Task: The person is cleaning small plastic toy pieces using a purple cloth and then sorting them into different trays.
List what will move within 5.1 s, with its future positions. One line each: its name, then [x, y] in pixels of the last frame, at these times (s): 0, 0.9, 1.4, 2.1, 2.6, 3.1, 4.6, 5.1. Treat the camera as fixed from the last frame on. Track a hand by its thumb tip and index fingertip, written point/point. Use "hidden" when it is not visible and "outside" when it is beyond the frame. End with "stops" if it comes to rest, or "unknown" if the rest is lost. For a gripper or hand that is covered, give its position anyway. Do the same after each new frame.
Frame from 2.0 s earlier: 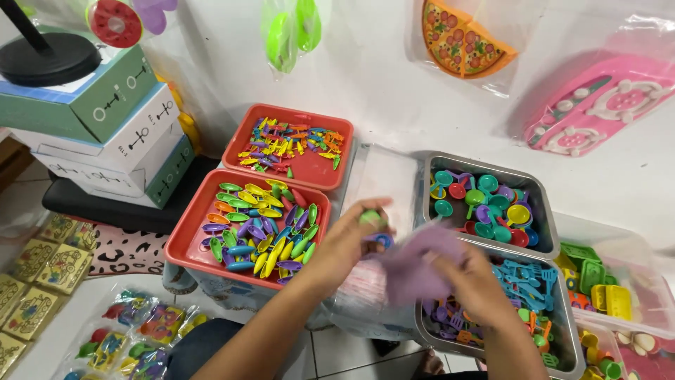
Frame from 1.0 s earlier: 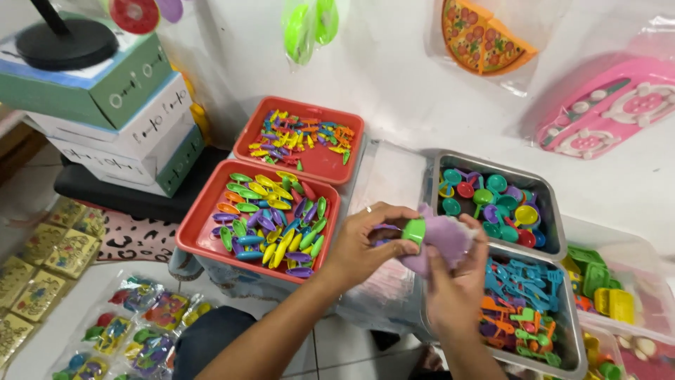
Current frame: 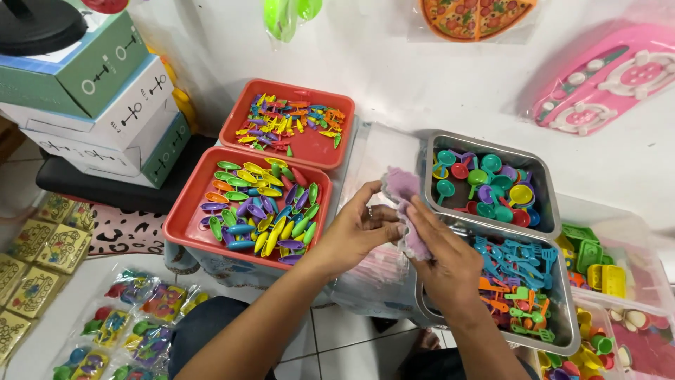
purple cleaning cloth: [408, 211] [509, 195] [509, 202] [488, 217] [391, 224] [318, 176] [380, 231] [391, 260]
green toy cup: [391, 203] [382, 195] [384, 167] stops
purple toy stove: [382, 226] [382, 226] [382, 226] [402, 196] [378, 190] stops
teal toy pan: hidden hidden hidden hidden [485, 192] [510, 194] hidden hidden
left hand: [400, 231]/[390, 188] [384, 195]/[383, 168] [389, 241]/[379, 202] [424, 218]/[418, 174] [378, 214]/[382, 214] [302, 164]/[301, 157] [371, 245]/[379, 220] [373, 252]/[382, 251]
right hand: [407, 241]/[408, 213] [530, 194]/[534, 187] [526, 192]/[524, 188] [492, 210]/[491, 206] [502, 216]/[479, 231] [518, 203]/[514, 205] [407, 245]/[400, 241] [410, 263]/[412, 269]

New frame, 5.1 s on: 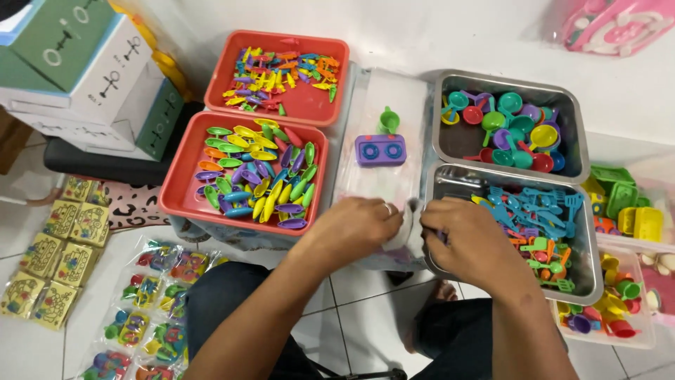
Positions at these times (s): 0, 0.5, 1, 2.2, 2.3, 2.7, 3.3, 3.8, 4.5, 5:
purple cleaning cloth: [404, 230] [374, 172] [386, 176] [351, 144] [334, 128] [332, 140] [348, 149] [343, 150] [392, 185] [407, 223]
teal toy pan: hidden [388, 183] [394, 165] [444, 154] [418, 135] [387, 138] stops
yellow toy utensil set: hidden hidden hidden hidden hidden hidden hidden [498, 179] [419, 168] [441, 222]
left hand: [384, 222]/[394, 221] [375, 180]/[382, 198] [389, 185]/[386, 194] [339, 149]/[347, 147] [337, 151]/[337, 142] [321, 145]/[326, 147] [332, 145]/[341, 147] [327, 149]/[338, 152] [385, 188]/[390, 175] [397, 223]/[403, 211]
right hand: [425, 232]/[428, 239] [382, 208]/[368, 208] [399, 198]/[404, 198] [454, 142]/[461, 132] [422, 135]/[426, 124] [463, 136]/[480, 117] [471, 222]/[477, 208] [517, 183]/[527, 175] [420, 180]/[432, 159] [417, 197]/[415, 185]

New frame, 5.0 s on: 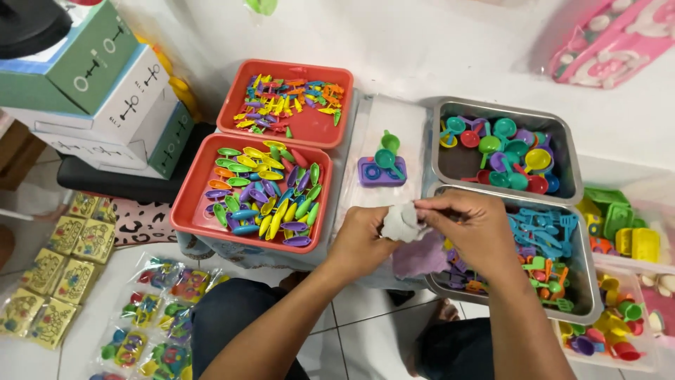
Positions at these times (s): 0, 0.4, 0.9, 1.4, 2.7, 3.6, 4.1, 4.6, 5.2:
purple cleaning cloth: [411, 241] [412, 226] [405, 227] [407, 213] [412, 225] [392, 195] [392, 207] [415, 235] [415, 230]
yellow toy utensil set: [444, 240] [441, 232] [438, 222] [436, 214] [432, 195] [433, 176] [410, 176] [439, 215] [437, 214]
left hand: [402, 241]/[408, 229] [405, 231]/[412, 214] [396, 227]/[406, 213] [408, 221]/[408, 199] [427, 219]/[413, 200] [392, 197]/[386, 192] [389, 198]/[389, 195] [415, 228]/[411, 230] [420, 231]/[412, 233]
right hand: [420, 216]/[419, 205] [427, 214]/[424, 203] [432, 219]/[423, 210] [432, 207]/[429, 195] [430, 193]/[440, 184] [447, 197]/[452, 186] [417, 222]/[418, 209] [447, 213]/[452, 200] [438, 221]/[434, 214]

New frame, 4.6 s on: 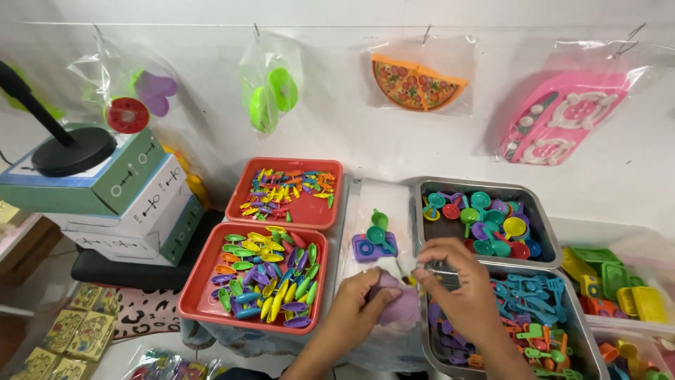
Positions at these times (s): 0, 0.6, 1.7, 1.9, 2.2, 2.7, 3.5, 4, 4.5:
purple cleaning cloth: [393, 299] [395, 294] [383, 281] [382, 281] [382, 285] [379, 278] [308, 246] [382, 270] [390, 276]
yellow toy utensil set: [412, 279] [415, 279] [411, 275] [414, 272] [415, 273] [407, 253] [400, 256] hidden hidden
left hand: [393, 292]/[390, 294] [399, 295]/[393, 297] [380, 288]/[389, 275] [382, 287]/[385, 276] [381, 288]/[387, 286] [382, 272]/[379, 269] [261, 233]/[301, 223] [367, 272]/[366, 252] [369, 273]/[368, 275]
right hand: [420, 276]/[422, 264] [417, 285]/[412, 278] [412, 270]/[407, 259] [416, 269]/[412, 260] [412, 268]/[409, 260] [415, 255]/[417, 247] [407, 263]/[411, 240] [397, 266]/[395, 259] [407, 273]/[408, 253]

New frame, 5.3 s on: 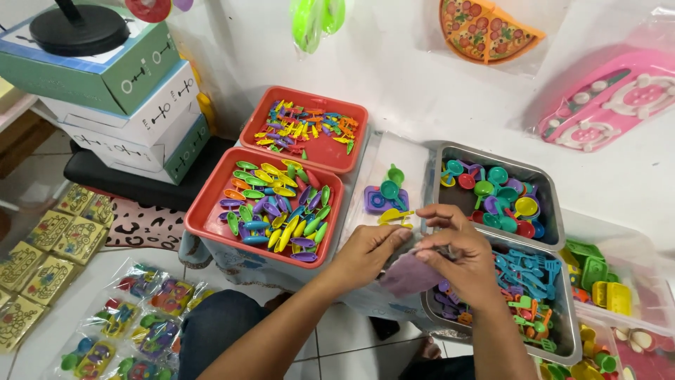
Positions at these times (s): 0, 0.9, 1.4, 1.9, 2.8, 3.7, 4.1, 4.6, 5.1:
purple cleaning cloth: [409, 269] [414, 248] [410, 274] [467, 213] [444, 223] [412, 235] [416, 237] [418, 235] [419, 223]
small yellow toy piece: hidden hidden hidden hidden [428, 206] hidden hidden hidden [399, 212]
left hand: [404, 230]/[402, 258] [405, 232]/[392, 231] [423, 260]/[414, 246] [315, 129]/[307, 112] [412, 205]/[414, 193] [411, 236]/[405, 223] [408, 233]/[407, 226] [409, 233]/[411, 219] [398, 213]/[396, 207]
right hand: [415, 251]/[416, 245] [419, 249]/[416, 230] [423, 276]/[404, 247] [477, 208]/[482, 197] [451, 221]/[446, 206] [424, 222]/[422, 224] [421, 233]/[424, 235] [431, 225]/[425, 223] [434, 224]/[430, 221]

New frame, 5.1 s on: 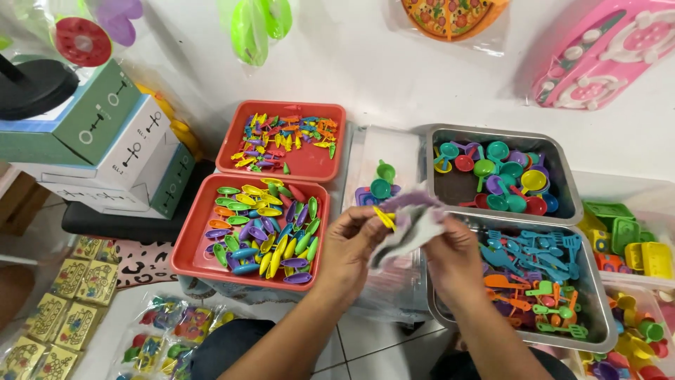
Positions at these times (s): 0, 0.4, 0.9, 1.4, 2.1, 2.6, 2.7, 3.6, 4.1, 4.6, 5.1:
purple cleaning cloth: [409, 226] [411, 242] [412, 247] [446, 205] [505, 202] [491, 206] [485, 203] [404, 234] [430, 234] [418, 238] [412, 238]
small yellow toy piece: [385, 218] [397, 220] [410, 223] [390, 212] [395, 228] [395, 228] [395, 228] hidden hidden hidden hidden
left hand: [383, 220]/[380, 214] [399, 232]/[398, 226] [408, 245]/[407, 232] [389, 217]/[387, 206] [370, 206]/[368, 181] [296, 203]/[289, 197] [294, 195]/[288, 189] [398, 231]/[395, 224] [390, 250]/[397, 223] [395, 241]/[394, 227] [394, 241]/[395, 226]
right hand: [426, 224]/[420, 222] [413, 233]/[410, 236] [406, 244]/[422, 231] [456, 214]/[456, 203] [574, 182]/[525, 165] [545, 178]/[508, 167] [536, 175]/[503, 171] [413, 243]/[402, 219] [430, 231]/[425, 202] [423, 229]/[419, 216] [414, 219]/[406, 216]

